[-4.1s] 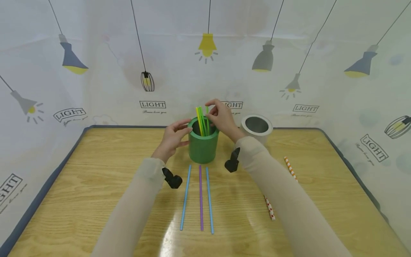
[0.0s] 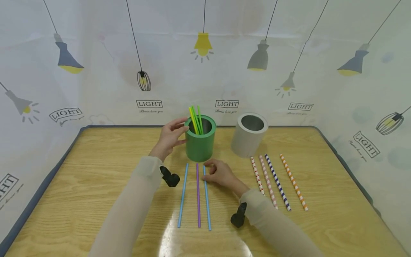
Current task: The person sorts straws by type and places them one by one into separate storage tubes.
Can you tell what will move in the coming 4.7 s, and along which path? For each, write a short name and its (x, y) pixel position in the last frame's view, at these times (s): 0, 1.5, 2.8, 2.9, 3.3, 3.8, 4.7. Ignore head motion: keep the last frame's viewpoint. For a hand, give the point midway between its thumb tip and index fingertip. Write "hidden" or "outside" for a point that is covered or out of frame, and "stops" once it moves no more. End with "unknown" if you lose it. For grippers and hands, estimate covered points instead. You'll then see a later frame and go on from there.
blue plastic straw: (207, 196) (214, 194) (221, 161) (222, 158) (223, 137) (222, 107) (207, 117)
right hand: (204, 169) (208, 168) (219, 132) (221, 128) (223, 109) (227, 82) (207, 97)

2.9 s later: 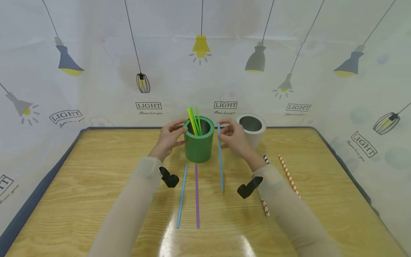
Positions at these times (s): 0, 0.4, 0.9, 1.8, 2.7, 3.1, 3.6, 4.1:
blue plastic straw: (220, 158) (221, 137) (220, 108) (206, 118) (202, 121) stops
right hand: (219, 129) (221, 110) (224, 83) (205, 99) (202, 111) (200, 111) (208, 116) (216, 128)

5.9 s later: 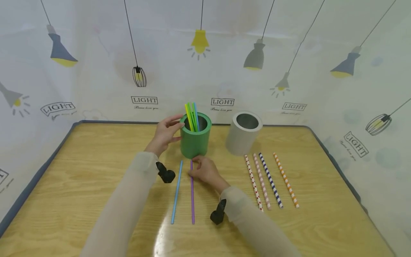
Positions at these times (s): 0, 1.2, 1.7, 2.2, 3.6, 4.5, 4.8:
purple plastic straw: (193, 191) (203, 187) (207, 180) (209, 170) (211, 103) (206, 112) (203, 115)
right hand: (192, 165) (195, 162) (199, 154) (201, 145) (213, 78) (206, 92) (203, 101)

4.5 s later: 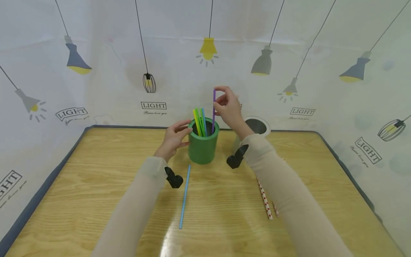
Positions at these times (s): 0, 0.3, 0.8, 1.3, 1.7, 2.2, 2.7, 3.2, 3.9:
purple plastic straw: (214, 116) (211, 119) (209, 120) (208, 122) stops
right hand: (214, 97) (211, 106) (210, 111) (208, 113) (207, 113) (207, 113) (212, 120) (215, 135) (209, 163)

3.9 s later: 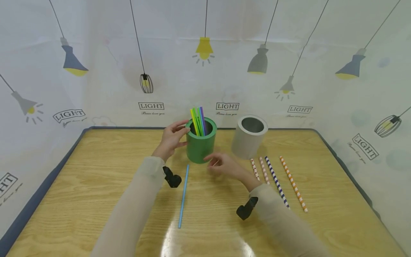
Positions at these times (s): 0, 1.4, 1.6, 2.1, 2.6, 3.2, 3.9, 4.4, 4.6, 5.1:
blue plastic straw: (184, 196) (184, 196) (184, 195) (187, 196) (189, 199) (194, 198) (204, 183) (209, 165) (210, 154) (208, 121)
right hand: (207, 162) (187, 167) (187, 167) (187, 170) (188, 171) (190, 169) (197, 155) (203, 135) (204, 125) (204, 95)

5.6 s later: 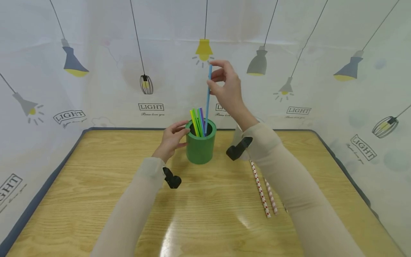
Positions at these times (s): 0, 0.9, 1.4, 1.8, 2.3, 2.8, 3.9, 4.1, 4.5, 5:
blue plastic straw: (208, 99) (207, 119) (208, 122) stops
left hand: (189, 125) (190, 125) (189, 125) (189, 125) (190, 125) (186, 124) (241, 122) stops
right hand: (209, 75) (206, 105) (207, 113) (206, 113) (209, 111) (226, 119) (280, 141) (283, 146) (284, 150) (279, 157)

